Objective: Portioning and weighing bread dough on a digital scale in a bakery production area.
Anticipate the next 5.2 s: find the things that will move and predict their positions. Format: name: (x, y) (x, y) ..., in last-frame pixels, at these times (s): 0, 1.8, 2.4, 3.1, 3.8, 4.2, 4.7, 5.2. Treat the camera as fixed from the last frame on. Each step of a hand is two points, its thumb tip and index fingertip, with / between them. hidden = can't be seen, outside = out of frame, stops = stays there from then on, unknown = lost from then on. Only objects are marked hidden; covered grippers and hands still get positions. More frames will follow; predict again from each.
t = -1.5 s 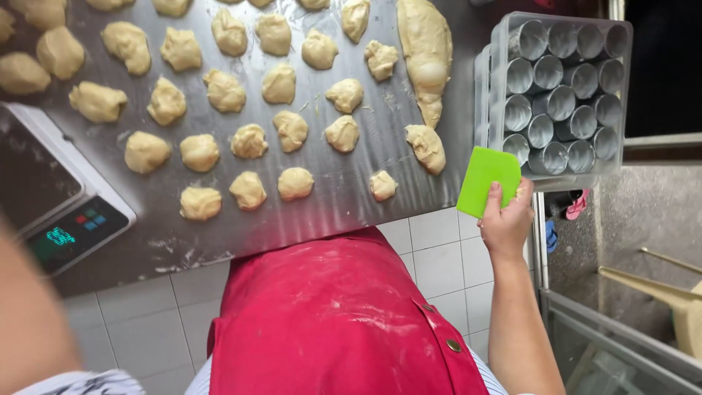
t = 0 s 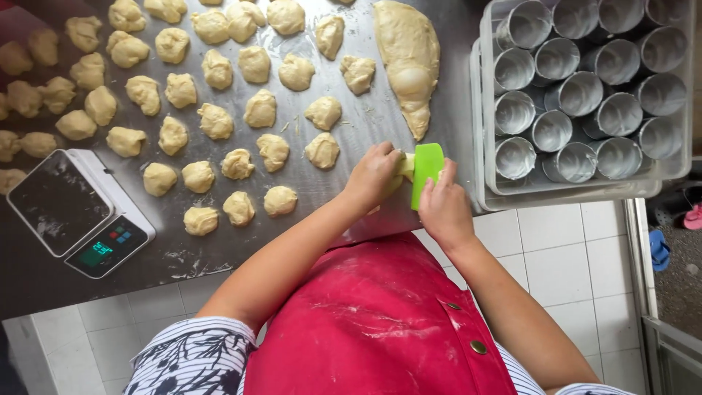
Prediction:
green plastic dough scraper: (427, 173) hidden (493, 147) (441, 169) (404, 163) (397, 146) (411, 156) (389, 151)
small portion of dough: (404, 166) (74, 217) (90, 207) (351, 150) (383, 160) stops
left hand: (399, 175)/(400, 162) outside (99, 186)/(59, 191) (354, 164)/(356, 138) (381, 171)/(384, 151) (374, 164)/(379, 149) (387, 180)/(380, 148) (377, 170)/(380, 150)

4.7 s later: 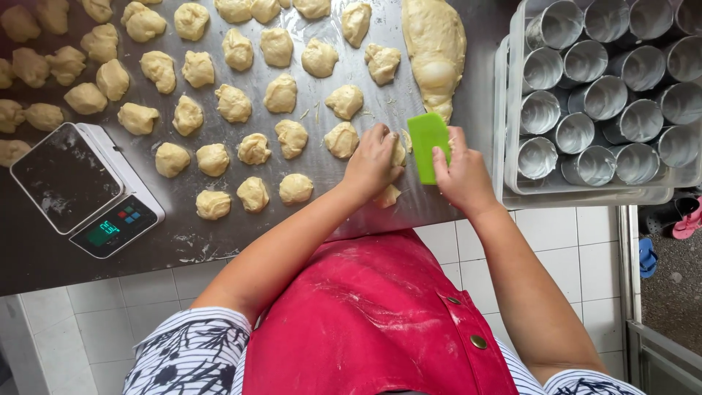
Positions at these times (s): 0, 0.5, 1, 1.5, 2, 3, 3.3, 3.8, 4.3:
green plastic dough scraper: (429, 146) (404, 140) (458, 128) (490, 146) (494, 141) (487, 132) (535, 145) (487, 148) (480, 166)
small portion of dough: (396, 151) (396, 151) (371, 134) (76, 180) (73, 184) (72, 171) outside (3, 150) outside
left hand: (400, 169)/(396, 137) (390, 159)/(394, 139) (376, 146)/(375, 130) (94, 178)/(74, 166) (62, 185)/outside (76, 163)/(68, 154) outside (17, 154)/outside outside
right hand: (439, 146)/(445, 130) (413, 153)/(419, 138) (463, 132)/(470, 119) (494, 148)/(506, 146) (512, 148)/(499, 153) (497, 139)/(513, 128) (550, 151)/(538, 152) (493, 153)/(507, 146) (485, 171)/(497, 163)

